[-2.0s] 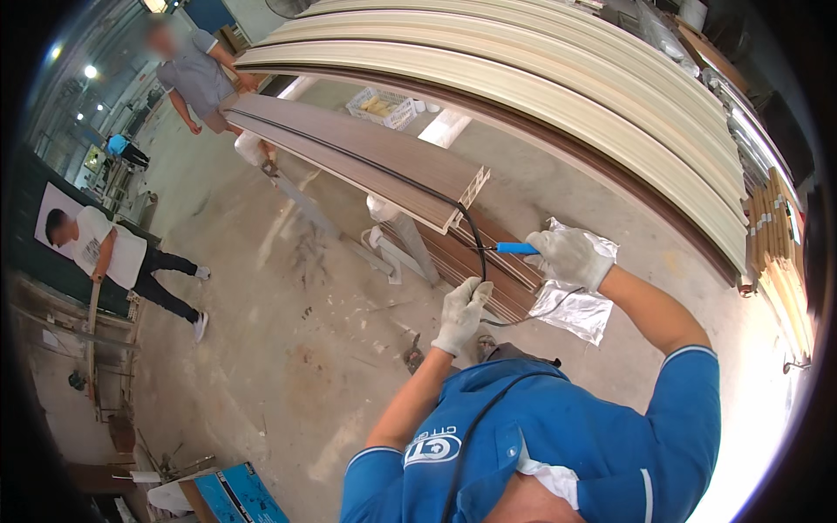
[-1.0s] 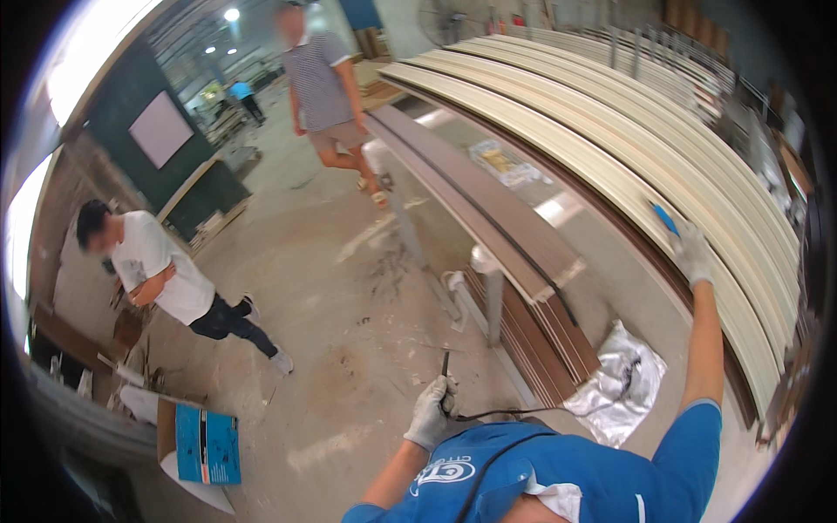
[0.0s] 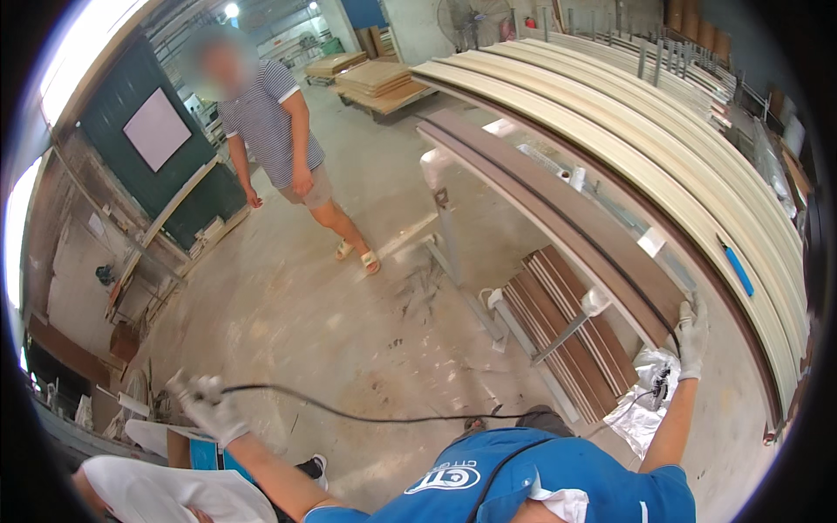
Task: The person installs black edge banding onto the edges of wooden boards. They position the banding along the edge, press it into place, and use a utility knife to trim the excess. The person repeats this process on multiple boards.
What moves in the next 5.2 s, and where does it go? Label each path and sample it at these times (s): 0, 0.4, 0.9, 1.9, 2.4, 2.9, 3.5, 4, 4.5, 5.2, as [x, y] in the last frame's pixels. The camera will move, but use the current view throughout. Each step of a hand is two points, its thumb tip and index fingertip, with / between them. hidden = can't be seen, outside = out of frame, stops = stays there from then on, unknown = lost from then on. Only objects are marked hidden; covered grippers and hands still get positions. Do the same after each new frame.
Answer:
brown wooden board: [569, 222] [568, 219] [551, 219] [576, 175] [576, 181] [576, 194] [587, 214] stops
brown wooden board: hidden hidden hidden [560, 212] [553, 220] [550, 225] [573, 227] [567, 194] [552, 253] [541, 260]
black edge banding strip: [366, 418] [492, 336] [527, 271] [541, 229] [523, 282] [533, 273] [546, 259] [709, 355] [766, 234] [702, 266]
left hand: [171, 379]/[181, 376] [429, 271]/[452, 272] [509, 205]/[519, 215] [551, 179]/[556, 188] [537, 207]/[536, 218] [529, 215]/[526, 223] [536, 209]/[536, 231] [580, 202]/[569, 194] [516, 191]/[519, 198] [518, 199]/[517, 208]
right hand: [686, 304]/[693, 293] [675, 292]/[680, 286] [603, 270]/[606, 225] [632, 225]/[633, 197] [633, 235]/[632, 208] [661, 254]/[669, 230] [669, 284]/[678, 277] [723, 354]/[712, 360] [760, 251]/[757, 249] [698, 294]/[692, 304]

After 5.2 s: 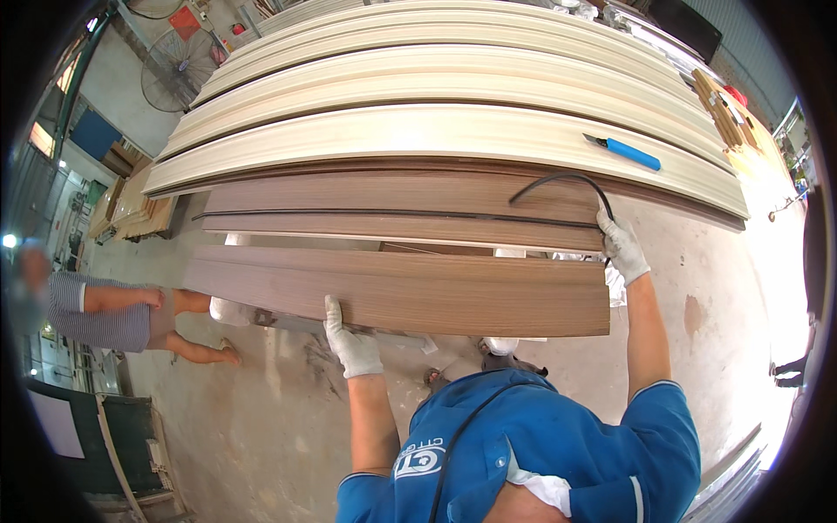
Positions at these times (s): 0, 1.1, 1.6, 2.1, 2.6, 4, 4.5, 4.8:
brown wooden board: [399, 290] [376, 274] stops
black edge banding strip: [582, 179] [482, 242] [283, 227] [218, 250] [223, 255] [217, 254] stops
left hand: [328, 298]/[335, 294] [478, 260]/[482, 238] [236, 225]/[236, 214] [194, 245]/[196, 245] [201, 249]/[205, 249] stops
right hand: [598, 215]/[596, 226] [562, 243]/[560, 236] [348, 224]/[347, 220] [235, 250]/[237, 245] [229, 255]/[234, 253] [213, 252]/[218, 250] [206, 250]/[211, 247] [204, 250]/[209, 248]

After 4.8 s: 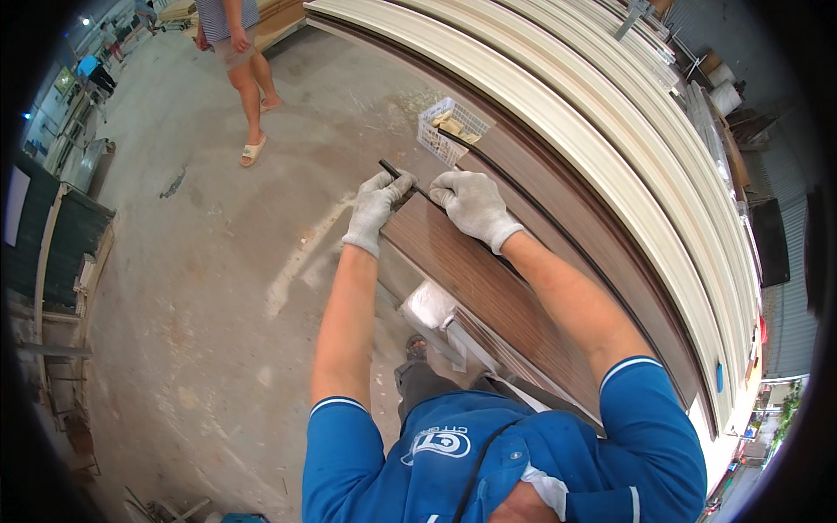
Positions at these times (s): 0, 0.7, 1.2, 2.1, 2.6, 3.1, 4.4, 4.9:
brown wooden board: [510, 298] [510, 298] [510, 298] [510, 298] [510, 298] [510, 298] [517, 351] [513, 350]
black edge banding strip: [429, 196] [432, 204] [499, 264] [504, 276] [560, 330] [618, 377] [633, 392] [640, 403]
left hand: [408, 177]/[410, 178] [404, 177]/[403, 181] [400, 177]/[400, 182] [390, 180]/[395, 182] [366, 170]/[360, 166] [583, 386]/[593, 342] [585, 389]/[605, 358] [585, 389]/[601, 356]
right hand: [434, 193]/[436, 191] [447, 205]/[450, 209] [577, 329]/[576, 326] [437, 204]/[436, 204] [629, 391]/[627, 388] [659, 417]/[664, 409] [676, 431]/[677, 428] [674, 446]/[675, 441]

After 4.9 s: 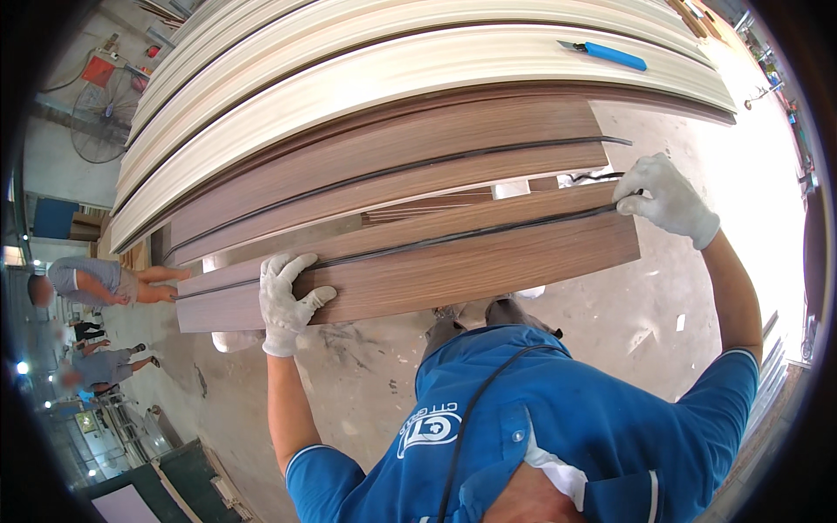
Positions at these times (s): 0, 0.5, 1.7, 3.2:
black edge banding strip: [418, 243] [423, 238] [456, 234] [402, 246]
left hand: [337, 294]/[312, 259] [335, 295]/[312, 260] [324, 298]/[307, 263] [349, 256]/[332, 246]
right hand: [624, 210]/[619, 200] [619, 202]/[626, 193] [632, 200]/[630, 196] [640, 205]/[638, 200]

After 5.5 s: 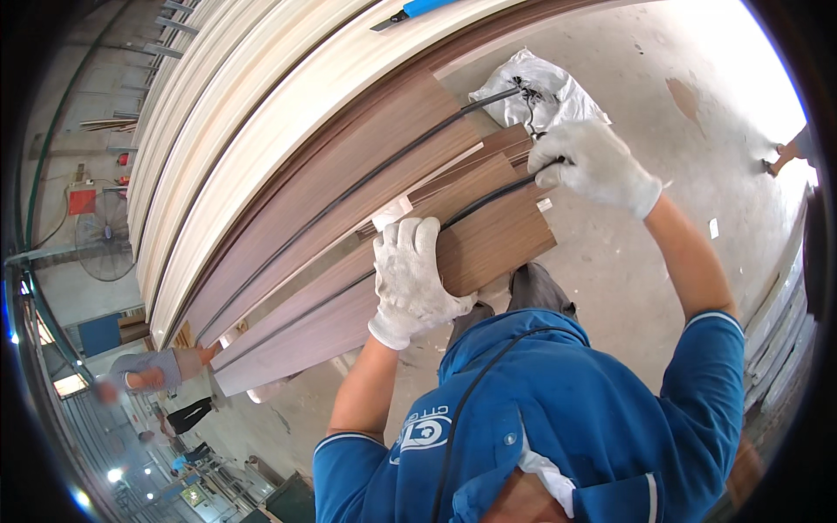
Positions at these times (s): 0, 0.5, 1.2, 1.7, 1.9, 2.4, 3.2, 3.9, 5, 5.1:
blue utility knife: [421, 8] [421, 8] [421, 8] [431, 2] outside [368, 278] [218, 309] [220, 349] [393, 229] [386, 234]
brown wooden board: [373, 288] [372, 277] [380, 269] [374, 276] stops
black edge banding strip: [366, 278] [366, 268] [381, 259] [371, 266] [324, 286] [324, 286] [281, 303] [263, 308] [356, 262] [374, 252]
left hand: [467, 290]/[437, 225] [487, 274]/[456, 209] [528, 250]/[502, 187] [552, 238]/[508, 170] [477, 227]/[427, 191] [376, 288]/[358, 245] [257, 353]/[245, 354] [268, 352]/[260, 344] [288, 330]/[279, 331] [371, 288]/[334, 290]
right hand: [538, 176]/[534, 167] [534, 173]/[531, 162] [537, 179]/[529, 170] outside outside [386, 245]/[415, 232] [202, 328]/[207, 311] [220, 355]/[215, 346] [407, 231]/[395, 212] [399, 235]/[387, 216]

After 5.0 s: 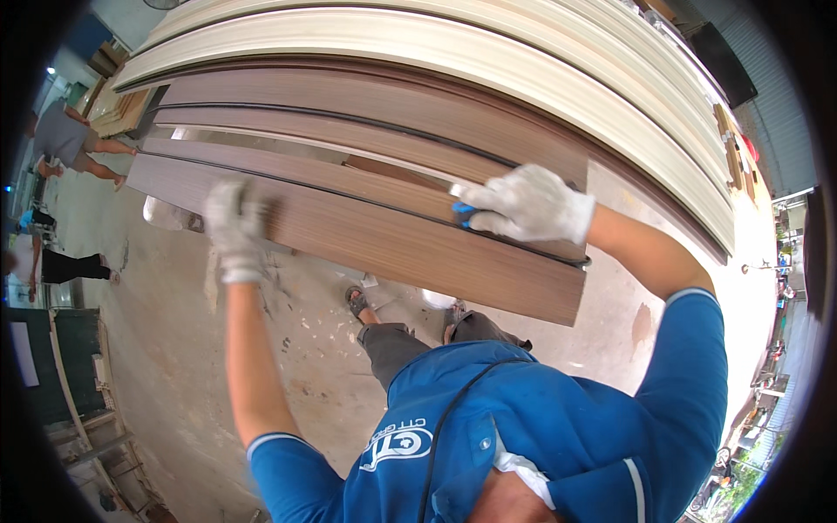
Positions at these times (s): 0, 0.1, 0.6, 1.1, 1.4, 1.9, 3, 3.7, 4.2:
blue utility knife: [466, 211] [455, 209] [529, 237] [617, 241] [595, 245] [589, 263] [581, 283] [608, 241] [570, 250]
black edge banding strip: [360, 199] [384, 207] [425, 218] [378, 206] [378, 211] [367, 204] [383, 208] [388, 210] [380, 211]
left hand: [261, 189]/[249, 180] [388, 232]/[354, 201] [445, 241]/[431, 218] [517, 307]/[501, 236] [525, 328]/[551, 251] [541, 326]/[559, 255] [535, 320]/[573, 263] [516, 315]/[536, 244] [505, 312]/[519, 244]
right hand: [471, 223]/[471, 201] [462, 219]/[463, 197] [531, 246]/[530, 226] [587, 264]/[588, 232] [577, 251]/[569, 247] [582, 269]/[583, 257] [563, 294]/[567, 276] [600, 248]/[598, 231] [565, 265]/[574, 250]

